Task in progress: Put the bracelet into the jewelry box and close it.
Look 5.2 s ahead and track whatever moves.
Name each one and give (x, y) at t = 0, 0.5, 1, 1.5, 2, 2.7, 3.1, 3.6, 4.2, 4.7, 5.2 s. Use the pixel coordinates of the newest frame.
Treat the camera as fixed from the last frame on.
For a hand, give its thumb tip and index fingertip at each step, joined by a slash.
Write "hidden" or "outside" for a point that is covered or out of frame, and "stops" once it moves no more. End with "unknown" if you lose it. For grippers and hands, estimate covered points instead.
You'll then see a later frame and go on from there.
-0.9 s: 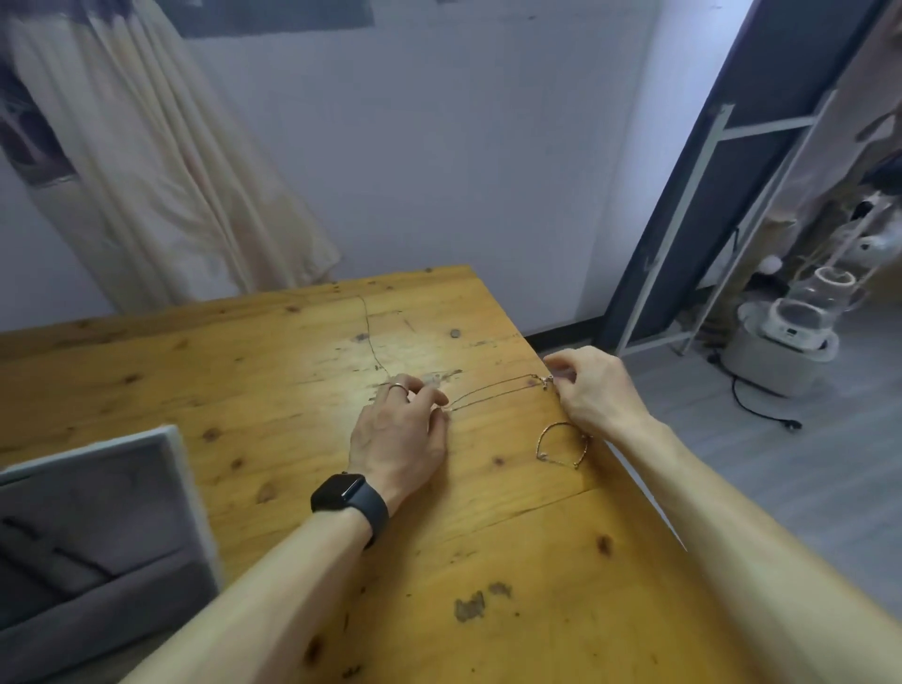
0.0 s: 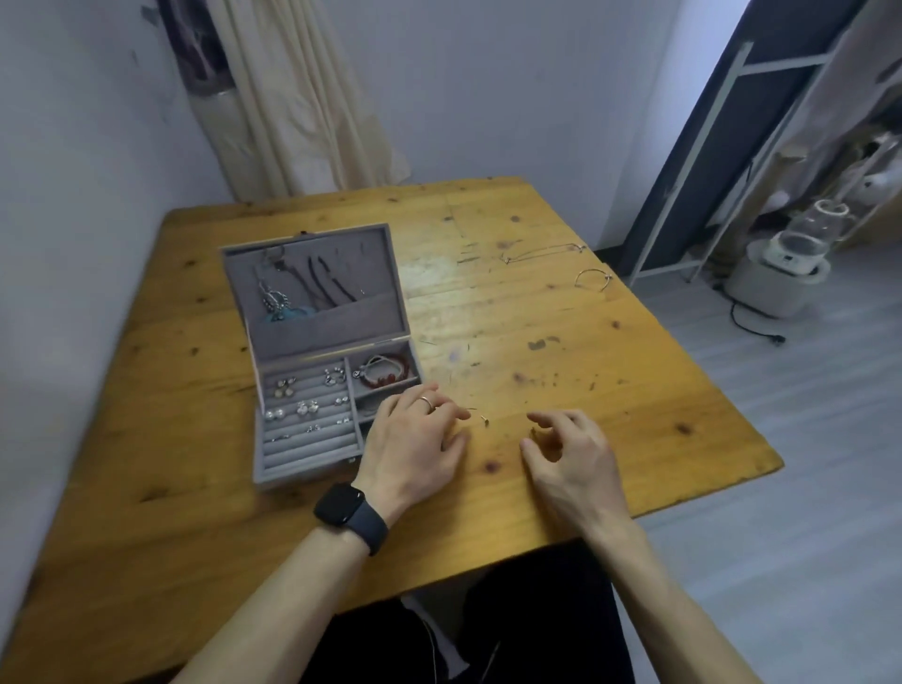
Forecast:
gray jewelry box: (331, 355) (331, 355) (331, 355) (331, 355) (331, 355) (331, 355) (331, 355) (331, 355) (331, 355) (357, 353) (361, 351)
tiny stud earring: (486, 422) (492, 424) (523, 376) (618, 315) (631, 304) (626, 304) stops
left hand: (466, 428)/(467, 412) (494, 410)/(488, 409) (515, 367)/(520, 368) (611, 306)/(616, 313) (623, 300)/(630, 302) (620, 300)/(623, 299) (618, 300)/(623, 298) (591, 321)/(598, 307) (320, 406)/(323, 388) (265, 455)/(251, 426) (260, 452)/(243, 423)
right hand: (525, 440)/(527, 419) (529, 435)/(539, 427) (537, 423)/(536, 424) (643, 331)/(638, 328) (636, 304)/(635, 305) (636, 304)/(635, 308) (633, 303)/(632, 306) (621, 325)/(625, 313) (448, 410)/(439, 384) (305, 306)/(320, 268) (252, 264)/(274, 239)

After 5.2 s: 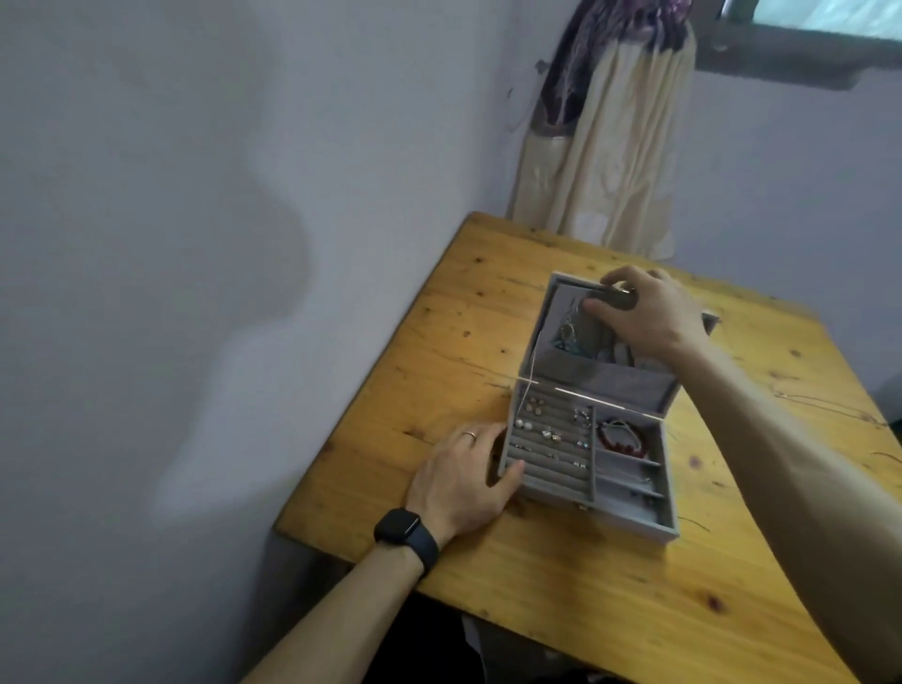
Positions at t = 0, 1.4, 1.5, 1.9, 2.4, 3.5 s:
gray jewelry box: (599, 406) (595, 446) stops
left hand: (520, 454)/(506, 419) (536, 481)/(536, 429) (535, 480)/(534, 429) (531, 479)/(526, 431) (529, 482)/(526, 435) (531, 483)/(488, 409)
right hand: (583, 298)/(602, 284) (560, 509)/(568, 454) (570, 500)/(572, 456) (569, 494)/(580, 460) (585, 505)/(597, 463) (588, 508)/(597, 466)

